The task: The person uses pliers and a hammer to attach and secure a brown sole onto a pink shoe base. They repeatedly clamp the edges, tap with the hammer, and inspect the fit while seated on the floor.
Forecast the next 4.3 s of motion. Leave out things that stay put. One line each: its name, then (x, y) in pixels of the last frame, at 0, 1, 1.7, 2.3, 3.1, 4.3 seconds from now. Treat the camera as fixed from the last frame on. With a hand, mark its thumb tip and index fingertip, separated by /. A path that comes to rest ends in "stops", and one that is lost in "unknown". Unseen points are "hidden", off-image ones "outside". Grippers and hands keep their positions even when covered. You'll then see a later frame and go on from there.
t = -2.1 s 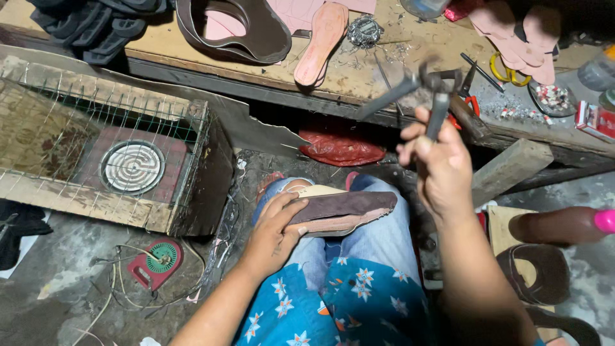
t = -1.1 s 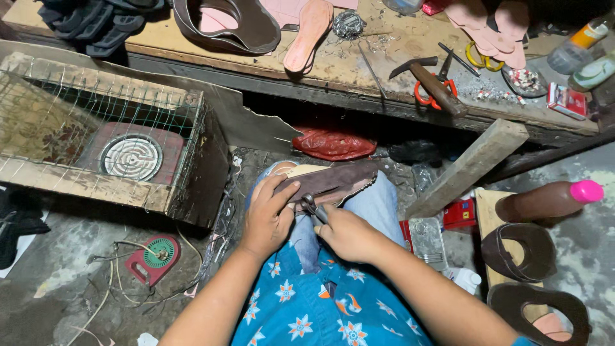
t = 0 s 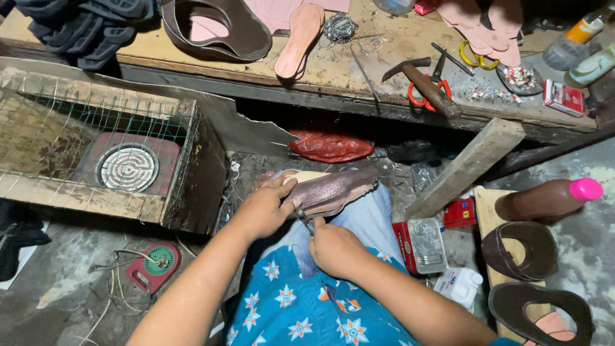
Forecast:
brown shoe with pink base on a last: (325, 190) (329, 193) (319, 193) (313, 192) (338, 192) (341, 189)
metal pliers with gray handles: (307, 222) (323, 239) (344, 204) (356, 198) (373, 218) (358, 197)
left hand: (298, 202)/(294, 180) (301, 212)/(295, 181) (294, 213)/(290, 178) (310, 210)/(315, 173) (336, 210)/(344, 182) (348, 184)/(345, 170)
right hand: (312, 241)/(322, 233) (336, 260)/(322, 232) (334, 218)/(344, 197) (332, 206)/(330, 198) (368, 234)/(372, 211) (360, 220)/(370, 212)

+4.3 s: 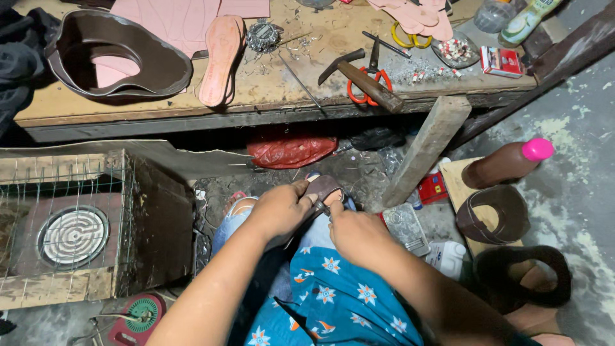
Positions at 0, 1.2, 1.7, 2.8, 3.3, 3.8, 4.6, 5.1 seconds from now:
brown shoe with pink base on a last: (307, 204) (281, 220) (292, 223) (294, 223) (295, 228) (291, 218) (262, 194) (260, 194)
metal pliers with gray handles: (325, 210) (351, 276) stops
hammer with wooden handle: (366, 84) (366, 84) (363, 78) (358, 217) (361, 92) (368, 96) stops
left hand: (313, 198)/(308, 182) (278, 225)/(286, 202) (289, 230)/(288, 210) (291, 229)/(281, 205) (284, 264)/(240, 208) (279, 254)/(241, 214) (273, 240)/(280, 218) (273, 237)/(278, 217)
right hand: (334, 229)/(343, 217) (347, 232)/(353, 216) (367, 96)/(388, 85) (355, 235)/(361, 212) (362, 110)/(375, 84) (332, 171)/(325, 173) (324, 200)/(316, 203) (355, 271)/(356, 267)

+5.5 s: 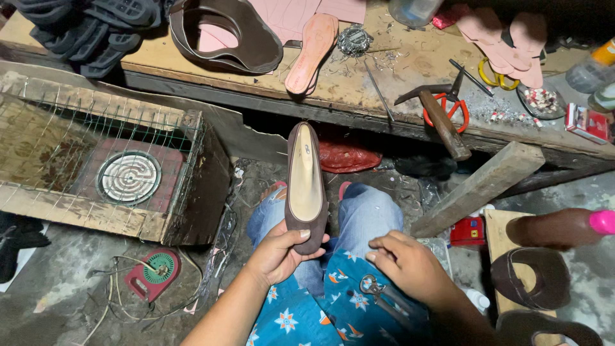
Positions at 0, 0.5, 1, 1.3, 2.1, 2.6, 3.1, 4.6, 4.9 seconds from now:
brown shoe with pink base on a last: (306, 187) (333, 219) (317, 218) (313, 215) (323, 215) (316, 210) (324, 214) (331, 209) (330, 210)
metal pliers with gray handles: (386, 299) (386, 299) (386, 299) (386, 299) (390, 290) (328, 238) (324, 238) (326, 235) (331, 237)
left hand: (305, 233)/(315, 216) (291, 244)/(324, 241) (288, 232)/(287, 210) (304, 227)/(298, 199) (295, 240)/(294, 205) (301, 243)/(298, 208) (304, 244)/(304, 211) (308, 230)/(315, 206) (312, 239)/(320, 207)
right hand: (372, 258)/(372, 247) (363, 183)/(352, 158) (355, 187)/(359, 192) (330, 224)/(328, 202) (376, 297)/(395, 265) (335, 248)/(335, 219) (331, 246)/(334, 231) (347, 250)/(343, 225) (342, 250)/(344, 238)

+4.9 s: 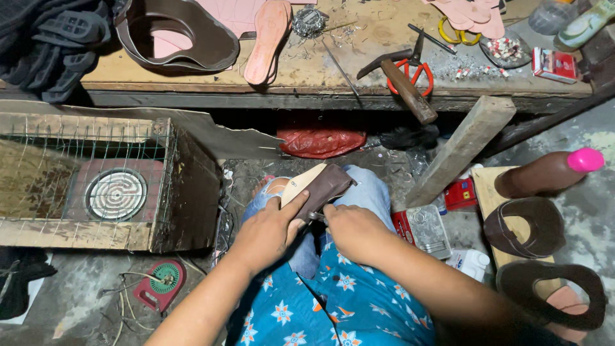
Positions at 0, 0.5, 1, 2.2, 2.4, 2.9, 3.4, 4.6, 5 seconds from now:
brown shoe with pink base on a last: (314, 192) (311, 188) (314, 209) (319, 204) (307, 209) (311, 210) (312, 209) (307, 189) (302, 205)
metal pliers with gray handles: (319, 218) (314, 219) (363, 270) (378, 273) stops
hammer with wooden handle: (406, 88) (406, 88) (406, 88) (409, 99) (381, 195) (347, 215) (375, 233) (376, 90) (376, 90)
left hand: (301, 224)/(304, 192) (298, 202)/(300, 182) (297, 206)/(303, 195) (315, 221)/(309, 186) (290, 236)/(283, 209) (301, 224)/(299, 215) (305, 226)/(300, 215) (287, 198)/(258, 171) (282, 221)/(258, 201)
right hand: (333, 229)/(333, 218) (329, 223)/(328, 214) (369, 293)/(358, 250) (402, 122)/(415, 104) (384, 219)/(382, 199) (350, 232)/(356, 216) (351, 240)/(344, 213) (339, 173)/(338, 152) (338, 188)/(338, 178)

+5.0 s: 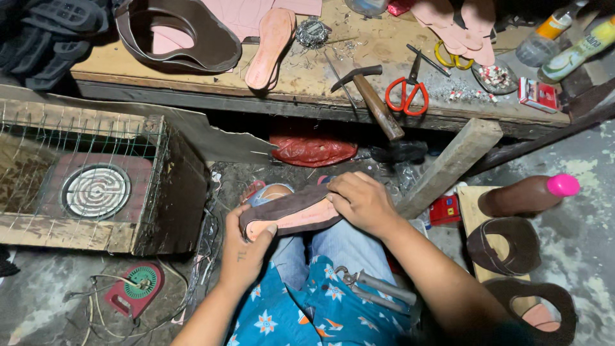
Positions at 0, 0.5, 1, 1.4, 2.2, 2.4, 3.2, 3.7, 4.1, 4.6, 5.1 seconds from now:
brown shoe with pink base on a last: (293, 213) (309, 207) (313, 205) (313, 205) (317, 206) (316, 207) (318, 206) stops
metal pliers with gray handles: (370, 287) (364, 285) (377, 233) (330, 224) (322, 226) (319, 226) (333, 217) (345, 218) (345, 221) (350, 237) (363, 244)
left hand: (272, 229)/(248, 206) (289, 241)/(275, 204) (294, 236)/(299, 201) (296, 237)/(303, 202) (303, 231)/(305, 198) (308, 224)/(307, 190) (308, 229)/(306, 191) (317, 216)/(312, 182) (320, 224)/(317, 187) (321, 210)/(318, 180) (328, 220)/(323, 188)
right hand: (331, 199)/(331, 188) (352, 300)/(362, 261) (366, 235)/(353, 217) (346, 230)/(345, 219) (336, 236)/(339, 232) (333, 236)/(335, 230) (350, 229)/(349, 222) (358, 228)/(348, 211) (362, 228)/(360, 222) (342, 246)/(344, 243) (348, 239)/(339, 234)

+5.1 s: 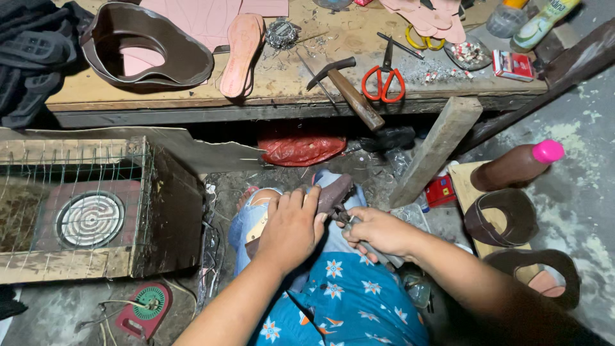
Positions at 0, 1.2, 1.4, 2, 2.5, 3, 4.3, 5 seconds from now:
brown shoe with pink base on a last: (315, 202) (314, 205) (304, 214) (307, 215) (306, 214) (310, 211) (310, 222) (316, 215)
metal pliers with gray handles: (359, 235) (366, 276) stops
hammer with wooden handle: (354, 97) (347, 90) (347, 86) (368, 220) (362, 208) (336, 231) (361, 208) (345, 236)
left hand: (323, 217)/(315, 186) (321, 225)/(304, 184) (308, 230)/(300, 185) (312, 229)/(310, 188) (285, 234)/(295, 198) (281, 235)/(293, 201) (280, 249)/(286, 209) (284, 249)/(288, 211)
right hand: (346, 233)/(337, 229) (336, 116)/(356, 79) (336, 102)/(350, 76) (372, 238)/(375, 228) (360, 226)/(368, 217) (338, 246)/(348, 230) (370, 230)/(365, 205) (354, 255)/(347, 232)

